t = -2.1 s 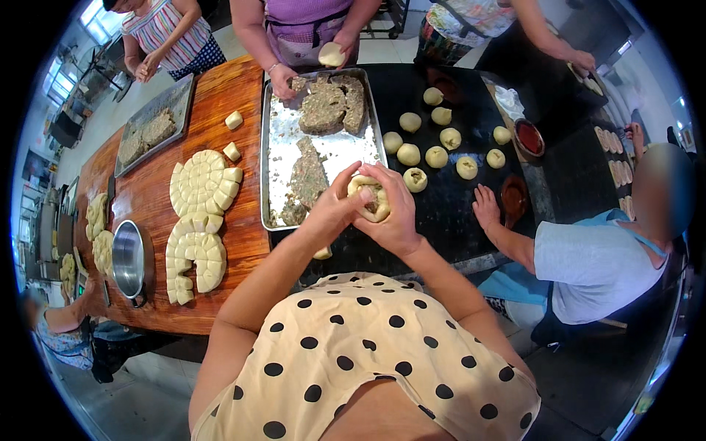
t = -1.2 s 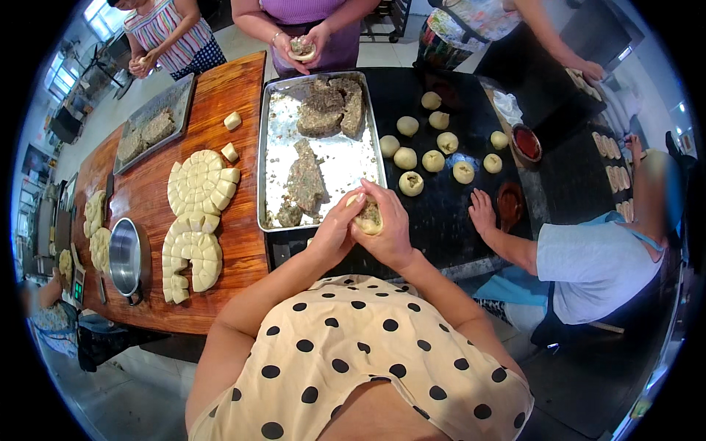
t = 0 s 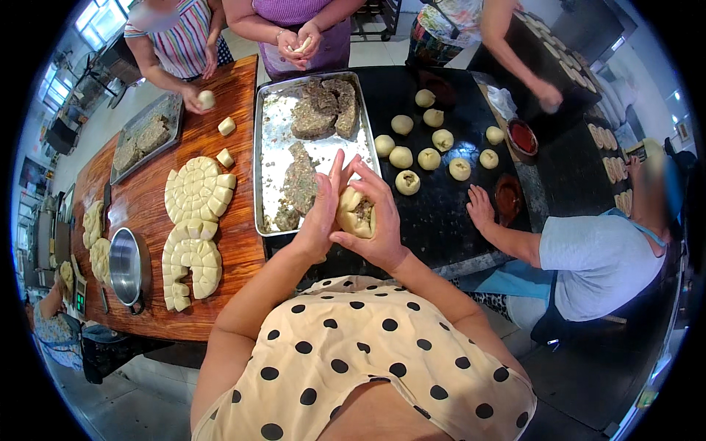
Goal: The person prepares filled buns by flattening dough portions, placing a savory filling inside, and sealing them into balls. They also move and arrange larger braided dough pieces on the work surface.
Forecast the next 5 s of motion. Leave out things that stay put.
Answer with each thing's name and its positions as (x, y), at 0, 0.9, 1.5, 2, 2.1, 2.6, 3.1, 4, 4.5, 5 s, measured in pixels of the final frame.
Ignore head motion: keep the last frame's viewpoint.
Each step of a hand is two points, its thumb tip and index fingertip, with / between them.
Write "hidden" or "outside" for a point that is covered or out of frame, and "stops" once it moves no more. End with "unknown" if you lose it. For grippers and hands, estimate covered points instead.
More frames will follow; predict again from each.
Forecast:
filled dough bun: (355, 213) (359, 210) (362, 208) (357, 198) (351, 199) (362, 189) (343, 206) (387, 215) (480, 140) (465, 146)
left hand: (317, 172)/(346, 154) (337, 175)/(364, 163) (333, 151)/(374, 165) (325, 160)/(358, 157) (336, 170)/(356, 170) (339, 156)/(367, 164) (329, 172)/(353, 180) (350, 211)/(365, 221) (304, 265)/(293, 248) (315, 263)/(303, 246)
right hand: (337, 226)/(357, 182) (343, 207)/(352, 202) (344, 215)/(357, 163) (366, 189)/(355, 169) (354, 195)/(351, 169) (369, 172)/(356, 163) (332, 212)/(347, 163) (396, 197)/(384, 199) (486, 129)/(486, 130) (419, 223)/(416, 218)

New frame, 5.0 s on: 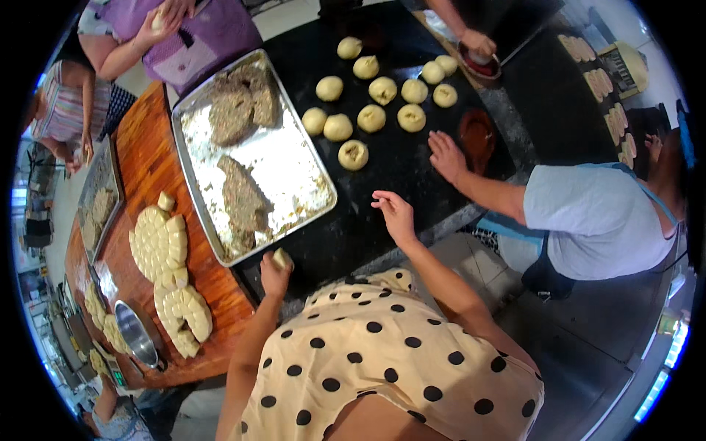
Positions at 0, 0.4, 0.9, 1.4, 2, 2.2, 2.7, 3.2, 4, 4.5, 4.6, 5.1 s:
dough portion for a bun: (282, 260) (367, 237) (365, 238) (363, 238) (374, 231) (364, 235) (363, 231) (337, 262) (254, 274) (228, 260) (233, 258) (242, 226)
lump of savory filling: hidden hidden hidden hidden hidden hidden hidden (224, 171) (235, 166) (255, 153) (266, 148) (223, 215)
left hand: (290, 266)/(273, 252) (353, 242)/(352, 228) (337, 248)/(342, 247) (322, 266)/(329, 265) (308, 280)/(315, 278) (320, 282)/(327, 280) (314, 275)/(320, 273) (312, 247)/(327, 242) (258, 268)/(262, 263) (233, 257)/(238, 248) (236, 252)/(243, 246) (246, 214)/(260, 204)
right hand: (381, 197)/(377, 192) (387, 222)/(387, 214) (363, 215)/(379, 199) (363, 203)/(380, 186) (342, 208)/(360, 185) (347, 212)/(364, 190) (373, 221)/(384, 208) (344, 261)/(347, 252) (232, 169)/(247, 135) (260, 152)/(266, 136) (270, 145)/(279, 130) (243, 209)/(244, 195)

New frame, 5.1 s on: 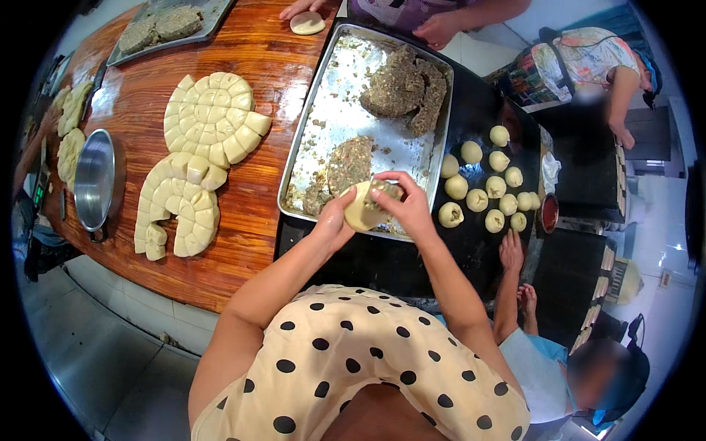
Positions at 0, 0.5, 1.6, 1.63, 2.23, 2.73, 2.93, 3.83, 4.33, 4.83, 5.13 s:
dough portion for a bun: (365, 207) (381, 234) (400, 227) (399, 228) (400, 229) (395, 226) (391, 225) (379, 215) (416, 208) (427, 213) (422, 214)
lump of savory filling: (383, 195) (396, 235) (416, 242) (415, 243) (414, 238) (405, 234) (402, 232) (390, 223) (427, 222) (446, 225) (448, 231)
left hand: (352, 189)/(367, 190) (372, 202)/(385, 200) (407, 213)/(406, 202) (406, 213)/(404, 204) (398, 204)/(405, 202) (387, 187)/(403, 197) (390, 187)/(395, 201) (373, 173)/(384, 176) (401, 178)/(415, 176) (436, 171)/(433, 174) (427, 190)/(432, 188)
right hand: (375, 193)/(379, 179) (376, 228)/(381, 207) (419, 209)/(409, 196) (420, 209)/(410, 196) (423, 212)/(421, 196) (439, 204)/(424, 181) (405, 204)/(398, 193) (406, 200)/(400, 183) (434, 198)/(429, 182) (465, 203)/(442, 186) (444, 204)/(442, 188)

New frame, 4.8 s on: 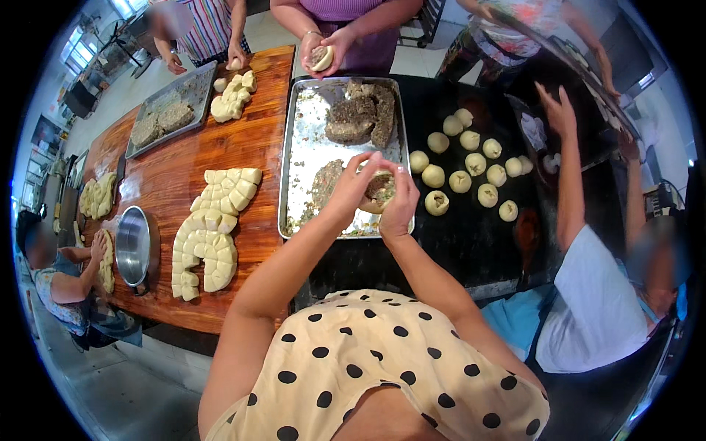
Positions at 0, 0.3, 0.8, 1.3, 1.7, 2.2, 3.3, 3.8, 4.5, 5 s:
dough portion for a bun: (377, 191) (372, 193) (384, 198) (364, 191) (373, 200) (385, 220) (393, 223) (397, 226) (380, 221) (389, 237)
lump of savory filling: (381, 187) (383, 191) (386, 196) (362, 187) (373, 202) (388, 224) hidden (408, 226) (388, 226) (396, 241)
left hand: (366, 154)/(377, 162) (366, 171)/(377, 171) (348, 160)/(376, 169) (345, 159)/(368, 167) (371, 191)/(377, 173) (391, 207)/(393, 186) (387, 205)/(392, 181) (332, 181)/(381, 157) (365, 182)/(398, 176) (374, 170)/(420, 185)
right hand: (402, 168)/(379, 164) (383, 175)/(378, 165) (410, 179)/(384, 174) (355, 210)/(380, 152) (353, 235)/(395, 164) (362, 235)/(391, 184) (388, 217)/(394, 187) (374, 227)/(393, 198) (360, 230)/(378, 216) (367, 242)/(382, 224)

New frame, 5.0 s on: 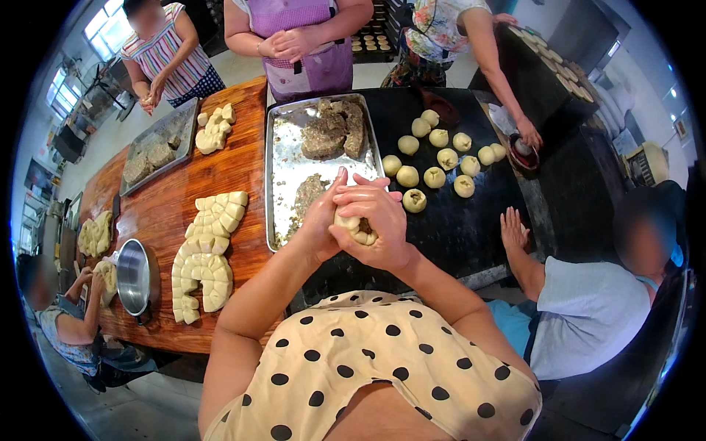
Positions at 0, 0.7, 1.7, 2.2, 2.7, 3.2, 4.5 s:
dough portion for a bun: (356, 222) (351, 207) (361, 207) (348, 228) (380, 212) (408, 197) (424, 155)
left hand: (336, 166)/(382, 176) (325, 180)/(358, 175) (331, 170)/(371, 174) (343, 188)/(361, 197) (350, 220)/(359, 217) (385, 188)/(393, 198) (215, 306)/(214, 313)
right hand: (334, 226)/(343, 206) (331, 219)/(350, 176) (363, 196)/(353, 184) (332, 225)/(339, 192) (352, 222)/(352, 214) (430, 170)/(423, 167) (236, 262)/(244, 252)

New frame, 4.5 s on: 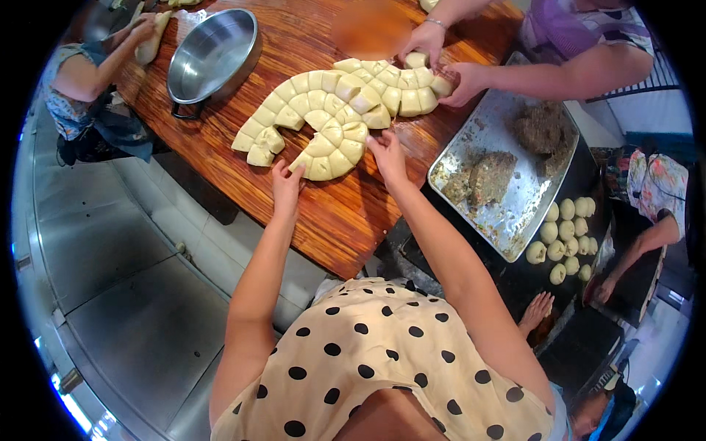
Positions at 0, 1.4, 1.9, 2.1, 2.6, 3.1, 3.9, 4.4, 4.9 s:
strip of cut dough portions: (274, 107) (273, 117) (277, 118) (276, 119) (272, 113) (271, 83) (479, 277) (468, 261) (486, 263)
small dough chunk: (260, 155) (260, 155) (276, 172) (280, 177) (282, 175) (340, 193) (436, 224) stops
small dough chunk: (270, 140) (270, 140) (283, 153) (286, 156) (282, 153) (353, 185) (454, 236) stops
left hand: (300, 162)/(285, 161) (277, 119)/(267, 118) (281, 145)/(269, 128) (281, 141)/(272, 119) (276, 132)/(267, 111) (272, 119)/(261, 81) (462, 279)/(479, 261) (471, 290)/(488, 291) (470, 275)/(490, 270)
right hand: (367, 139)/(379, 134) (289, 90)/(307, 75) (305, 111)/(299, 90) (304, 112)/(294, 87) (285, 109)/(285, 90) (291, 94)/(299, 57) (477, 286)/(485, 288) (501, 287)/(492, 299) (494, 266)/(510, 266)

